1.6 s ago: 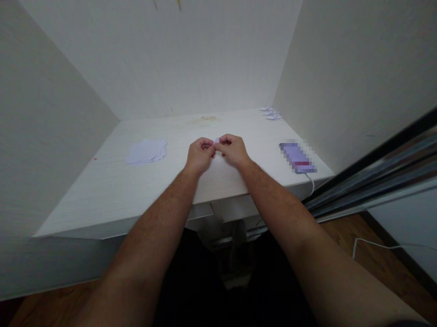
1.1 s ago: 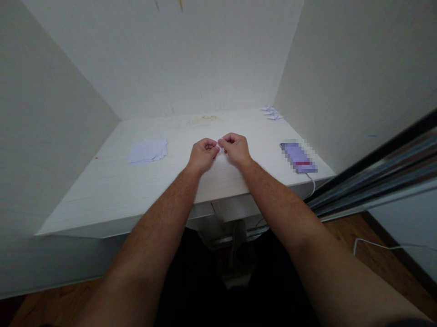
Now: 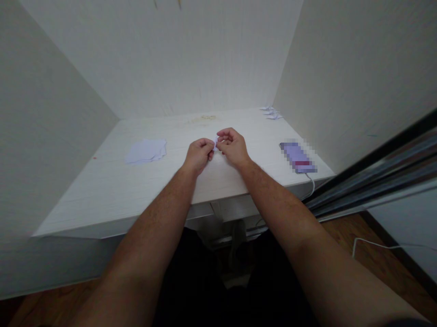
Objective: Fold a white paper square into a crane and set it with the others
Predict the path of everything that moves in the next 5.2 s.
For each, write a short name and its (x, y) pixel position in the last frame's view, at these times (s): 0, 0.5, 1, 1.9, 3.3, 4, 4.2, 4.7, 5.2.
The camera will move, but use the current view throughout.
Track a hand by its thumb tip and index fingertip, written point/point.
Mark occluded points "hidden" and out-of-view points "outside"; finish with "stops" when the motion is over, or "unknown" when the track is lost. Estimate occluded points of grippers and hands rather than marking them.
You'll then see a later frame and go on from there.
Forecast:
right hand: (216, 143)/(218, 136) (216, 144)/(217, 135) (217, 143)/(219, 139) (216, 144)/(218, 137) (217, 143)/(217, 143) stops

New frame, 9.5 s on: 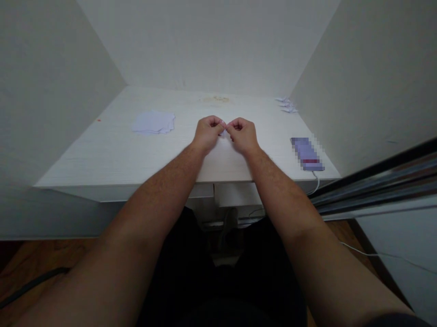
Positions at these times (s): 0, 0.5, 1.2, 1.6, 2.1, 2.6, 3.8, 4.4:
right hand: (224, 125)/(228, 129) (223, 128)/(228, 131) (221, 128)/(228, 132) (221, 128)/(228, 133) (222, 129)/(226, 135) (222, 132)/(226, 138) stops

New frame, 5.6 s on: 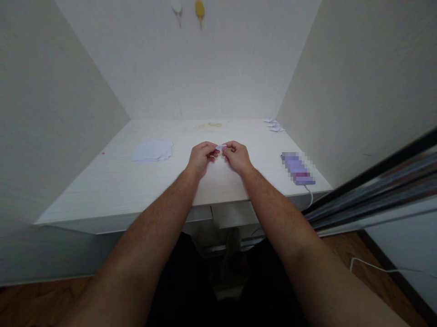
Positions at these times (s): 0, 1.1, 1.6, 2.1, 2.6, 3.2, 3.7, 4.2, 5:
small folded white paper: (221, 148) (222, 149) (221, 149) (219, 143) (217, 135) (218, 136) stops
left hand: (217, 148)/(216, 149) (221, 154)/(219, 151) (221, 154)/(219, 151) (217, 149)/(217, 146) (215, 139)/(216, 136) (212, 140)/(215, 138) (217, 138)/(216, 137) stops
right hand: (221, 147)/(221, 148) (222, 150)/(225, 148) (222, 150)/(225, 149) (218, 148)/(222, 144) (219, 139)/(218, 137) (222, 139)/(222, 141) stops

